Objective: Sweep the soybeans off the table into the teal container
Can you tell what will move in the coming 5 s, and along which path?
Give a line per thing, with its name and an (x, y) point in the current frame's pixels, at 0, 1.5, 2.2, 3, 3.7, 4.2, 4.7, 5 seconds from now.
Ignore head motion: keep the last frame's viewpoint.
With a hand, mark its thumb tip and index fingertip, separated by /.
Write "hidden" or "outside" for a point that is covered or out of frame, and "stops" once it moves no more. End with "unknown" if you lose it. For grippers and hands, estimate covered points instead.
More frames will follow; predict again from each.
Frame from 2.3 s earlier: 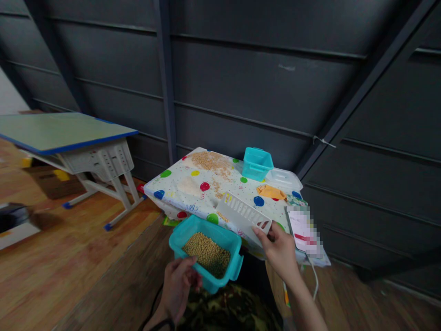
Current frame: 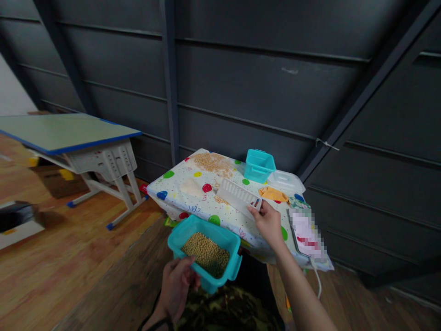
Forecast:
white slotted plastic scraper: (238, 198) (233, 199) (232, 202) (226, 206) (224, 210) (232, 204) stops
right hand: (248, 204)/(252, 210) (245, 206)/(247, 208) (242, 208)/(244, 210) (237, 213)/(244, 221) (238, 215)/(248, 225) (245, 212)/(248, 216) stops

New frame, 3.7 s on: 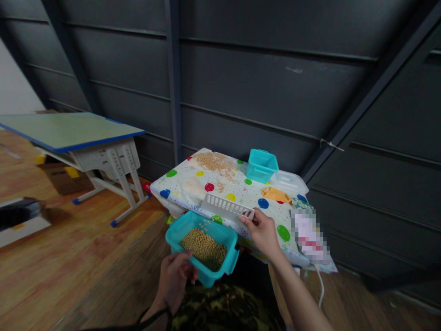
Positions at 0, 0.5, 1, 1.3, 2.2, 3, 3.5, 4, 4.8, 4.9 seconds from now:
white slotted plastic scraper: (227, 210) (235, 203) (237, 204) (235, 205) (233, 210) (239, 181) (231, 177) (231, 187) (247, 183) (240, 182)
right hand: (241, 215)/(250, 225) (247, 211)/(250, 216) (248, 211)/(251, 214) (247, 211)/(250, 213) (247, 218)/(250, 223) (248, 188)/(251, 192) (239, 185)/(242, 187) (240, 193)/(242, 190) (250, 187)/(253, 186) (245, 188)/(248, 186)

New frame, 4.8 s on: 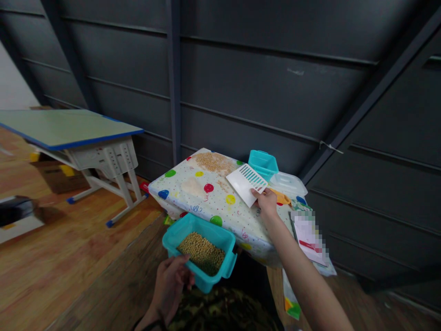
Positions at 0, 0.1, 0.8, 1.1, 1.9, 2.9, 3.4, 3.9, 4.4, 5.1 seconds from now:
white slotted plastic scraper: (247, 184) (239, 183) (246, 183) (234, 181) (238, 181) (244, 181) (242, 180) (236, 175) (232, 175) (232, 182)
right hand: (250, 189)/(253, 187) (245, 189)/(248, 187) (249, 187)/(252, 185) (240, 187)/(243, 184) (244, 186)/(247, 185) (250, 187)/(252, 187) (249, 187)/(252, 189) (244, 184)/(246, 184) (241, 182)/(243, 185) (243, 190)/(244, 192)

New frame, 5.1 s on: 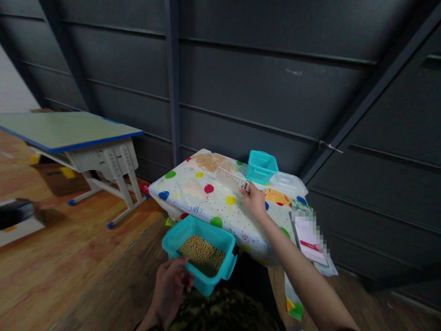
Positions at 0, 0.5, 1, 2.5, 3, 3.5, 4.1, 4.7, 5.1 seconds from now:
white slotted plastic scraper: (232, 182) (226, 176) (231, 174) (222, 184) (221, 182) (206, 193) (197, 180) (223, 183) (207, 176)
right hand: (243, 190)/(245, 193) (235, 183)/(236, 184) (240, 182)/(241, 184) (228, 198)/(227, 197) (228, 191)/(232, 190) (218, 201)/(220, 196) (209, 185)/(211, 180) (230, 198)/(229, 199) (211, 190)/(210, 190)

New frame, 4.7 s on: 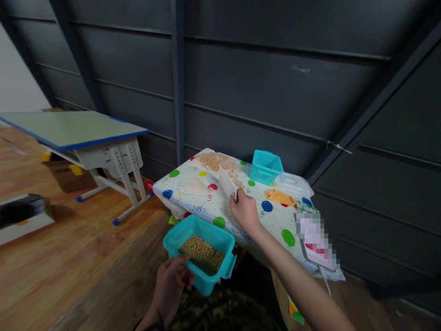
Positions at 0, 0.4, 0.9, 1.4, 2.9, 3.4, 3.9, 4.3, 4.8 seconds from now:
white slotted plastic scraper: (227, 183) (211, 175) (217, 174) (203, 185) (231, 177) (251, 185) (255, 185) (250, 179) (248, 181)
right hand: (233, 198)/(233, 199) (214, 190)/(213, 190) (223, 183)/(226, 181) (215, 189)/(216, 185) (237, 184)/(237, 182) (252, 190)/(253, 186) (260, 191)/(260, 189) (262, 190)/(260, 188) (260, 192)/(257, 192)

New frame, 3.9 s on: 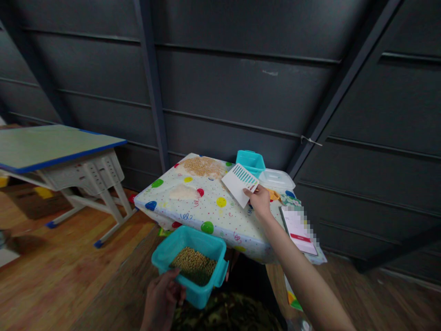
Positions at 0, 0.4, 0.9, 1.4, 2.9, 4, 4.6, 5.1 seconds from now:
teal plastic container: (189, 264) (191, 265) (193, 266) (195, 267) (196, 270) (199, 271) (200, 268) (201, 266)
white slotted plastic scraper: (240, 184) (235, 179) (233, 181) (232, 181) (223, 186) (222, 189) stops
left hand: (182, 266)/(176, 282) (182, 267)/(179, 280) (185, 267)/(181, 281) (187, 266)/(181, 283) (188, 271)/(182, 289) (191, 270)/(187, 291) stops
right hand: (246, 189)/(246, 187) (247, 188)/(246, 187) (246, 190)/(243, 190) (245, 189)/(243, 189) (238, 192)/(234, 190) (235, 194)/(232, 195) (233, 195)/(233, 199) (234, 194)/(238, 201)

